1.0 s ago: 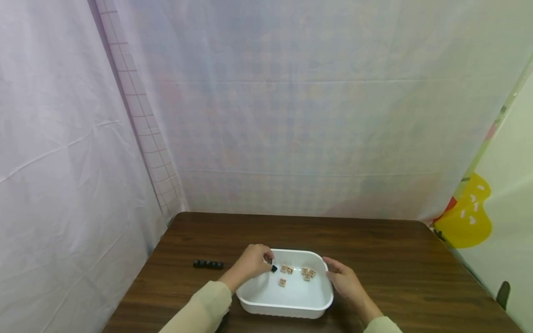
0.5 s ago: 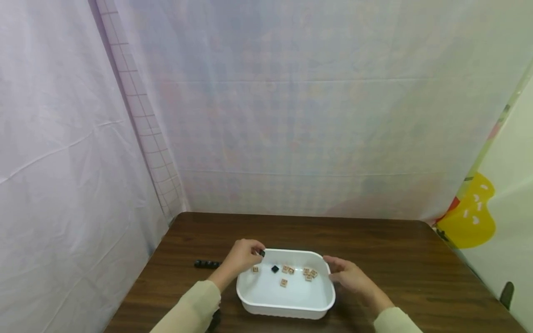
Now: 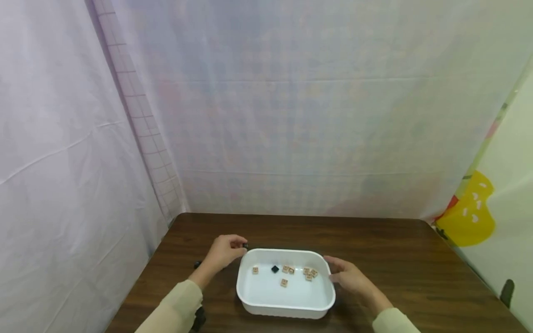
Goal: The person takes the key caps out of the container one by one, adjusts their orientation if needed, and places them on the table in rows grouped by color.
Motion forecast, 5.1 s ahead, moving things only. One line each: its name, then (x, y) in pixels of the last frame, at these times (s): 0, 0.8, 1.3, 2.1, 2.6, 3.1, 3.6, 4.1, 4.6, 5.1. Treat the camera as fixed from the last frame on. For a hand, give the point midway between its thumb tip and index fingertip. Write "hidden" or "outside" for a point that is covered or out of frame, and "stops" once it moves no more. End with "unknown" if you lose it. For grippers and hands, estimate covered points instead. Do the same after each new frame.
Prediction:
black key cap: (246, 245) (191, 253) (188, 264) (193, 264) stops
left hand: (255, 244) (201, 251) (197, 262) (205, 250) (254, 242) (283, 263) (280, 269) (283, 271) (283, 268) (286, 263)

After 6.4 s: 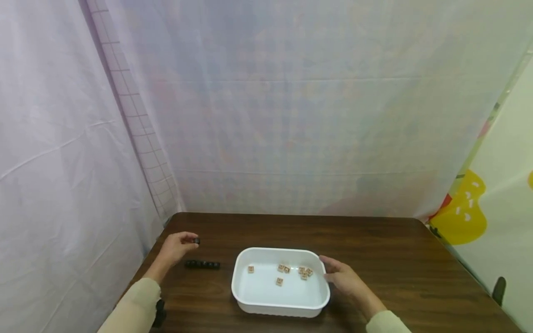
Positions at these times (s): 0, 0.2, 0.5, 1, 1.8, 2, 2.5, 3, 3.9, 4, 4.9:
black key cap: (197, 240) (185, 248) (181, 258) (181, 263) stops
beige key cap: (279, 281) (279, 281) (279, 281) (279, 281) (279, 281) (279, 281) (279, 281) (279, 281) (279, 279) (279, 279) (265, 262)
left hand: (208, 240) (196, 246) (191, 255) (192, 260) (213, 241) (230, 240) (275, 260) (283, 273) (289, 282) (289, 282) (277, 261)

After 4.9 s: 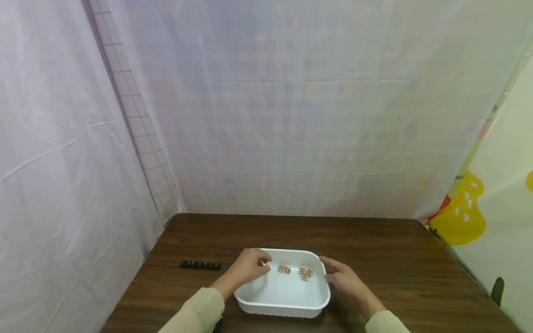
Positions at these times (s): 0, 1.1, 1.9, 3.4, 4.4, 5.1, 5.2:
beige key cap: (265, 263) (216, 280) (214, 284) stops
beige key cap: (281, 269) (281, 269) (281, 269) (281, 271) (278, 269) (274, 261) (272, 261)
left hand: (277, 262) (225, 280) (223, 283) (285, 271) (286, 270) (282, 261) (279, 260)

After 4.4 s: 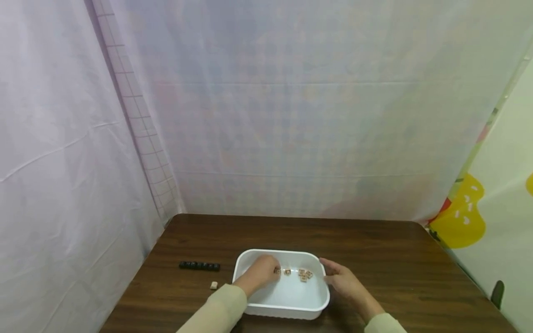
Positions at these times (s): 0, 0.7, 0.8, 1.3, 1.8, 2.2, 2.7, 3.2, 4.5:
beige key cap: (277, 270) (274, 263) (271, 263) (260, 259) (243, 254) (221, 261) (206, 277) (207, 284) hidden
left hand: (285, 272) (281, 262) (278, 262) (269, 258) (253, 253) (232, 259) (216, 275) (216, 284) (249, 259)

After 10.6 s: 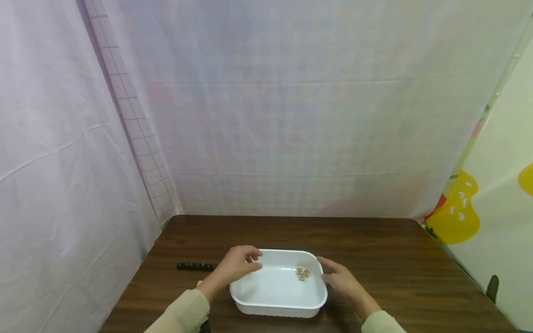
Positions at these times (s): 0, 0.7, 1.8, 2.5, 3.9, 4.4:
beige key cap: (301, 277) (301, 277) (289, 272) (280, 265) (244, 257) (214, 261)
left hand: (269, 259) (308, 276) (296, 273) (291, 266) (253, 255) (224, 259)

